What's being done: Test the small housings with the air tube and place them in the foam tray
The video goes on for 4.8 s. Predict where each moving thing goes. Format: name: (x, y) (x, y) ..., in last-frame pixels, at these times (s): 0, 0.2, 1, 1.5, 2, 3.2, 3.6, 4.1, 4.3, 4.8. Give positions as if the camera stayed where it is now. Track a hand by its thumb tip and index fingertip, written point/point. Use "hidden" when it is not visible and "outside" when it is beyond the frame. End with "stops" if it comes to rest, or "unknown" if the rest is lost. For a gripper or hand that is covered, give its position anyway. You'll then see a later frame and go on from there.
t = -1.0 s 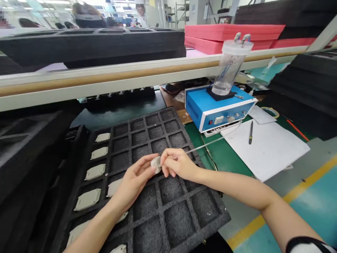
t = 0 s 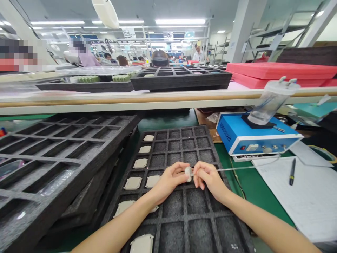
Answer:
clear air tube: (241, 168) (243, 168) (241, 167) (240, 168) (240, 167) (248, 174) (252, 175) (253, 173) (253, 174) (232, 174)
beige housing: (188, 174) (190, 173) (189, 172) (189, 173) (189, 173) (182, 168) (157, 152) (160, 160) stops
left hand: (191, 176)/(191, 167) (192, 175)/(192, 167) (192, 174)/(192, 166) (191, 174)/(192, 166) (192, 174)/(192, 166) (181, 165)/(188, 161) (161, 155)/(158, 147) (158, 158)/(162, 157) (160, 164)/(163, 156) (22, 174)/(30, 166)
right hand: (197, 173)/(196, 175) (198, 174)/(196, 174) (198, 174)/(196, 174) (198, 175)/(196, 174) (198, 175)/(196, 174) (203, 168)/(203, 169) (202, 170)/(201, 171) (201, 171)/(201, 172) stops

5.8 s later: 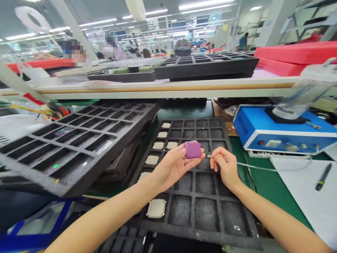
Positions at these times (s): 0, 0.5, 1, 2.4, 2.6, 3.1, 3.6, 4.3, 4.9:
clear air tube: (265, 169) (263, 166) (257, 163) (253, 163) (253, 162) (250, 160) (248, 161) (247, 161) (245, 160)
purple housing: (193, 149) (195, 149) (193, 152) (198, 151) (199, 153) (201, 154) stops
left hand: (188, 151)/(196, 144) (199, 154)/(201, 146) (196, 146)/(202, 148) (194, 149)/(202, 146) (197, 151)/(202, 145) (201, 153)/(205, 148) stops

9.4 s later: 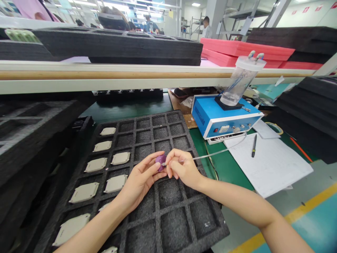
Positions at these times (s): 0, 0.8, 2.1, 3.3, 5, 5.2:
clear air tube: (212, 154) (212, 155) (211, 155) (227, 155) (218, 156) (217, 155)
purple housing: (161, 162) (161, 162) (161, 163) (140, 99) (151, 28) (151, 26)
left hand: (161, 162)/(164, 153) (161, 163)/(164, 153) (161, 163)/(164, 153) (147, 90)/(148, 98) (153, 23)/(149, 23) (154, 24)/(149, 23)
right hand: (171, 165)/(168, 165) (170, 166)/(168, 165) (171, 166)/(168, 165) (172, 153)/(171, 157) (167, 154)/(165, 154) (167, 154)/(165, 154)

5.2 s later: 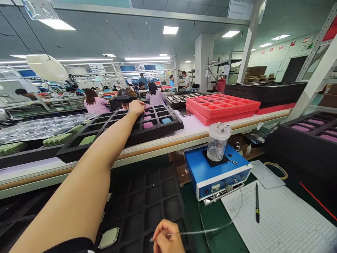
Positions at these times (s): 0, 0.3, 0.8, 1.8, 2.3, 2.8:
left hand: (148, 105)/(145, 104) (150, 109)/(149, 108) (150, 110)/(148, 108) (145, 103)/(143, 104) (141, 105)/(138, 104) (142, 106)/(139, 104)

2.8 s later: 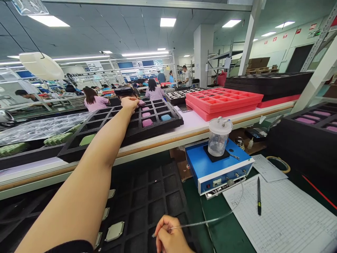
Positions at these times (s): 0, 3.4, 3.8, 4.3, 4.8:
clear air tube: (213, 220) (194, 237) (195, 235) (210, 248) (200, 243)
left hand: (141, 102)/(138, 100) outside unknown
right hand: (159, 233)/(155, 232) (156, 248)/(157, 248) (157, 247)/(157, 247) (164, 240)/(162, 245) (162, 239)/(160, 243)

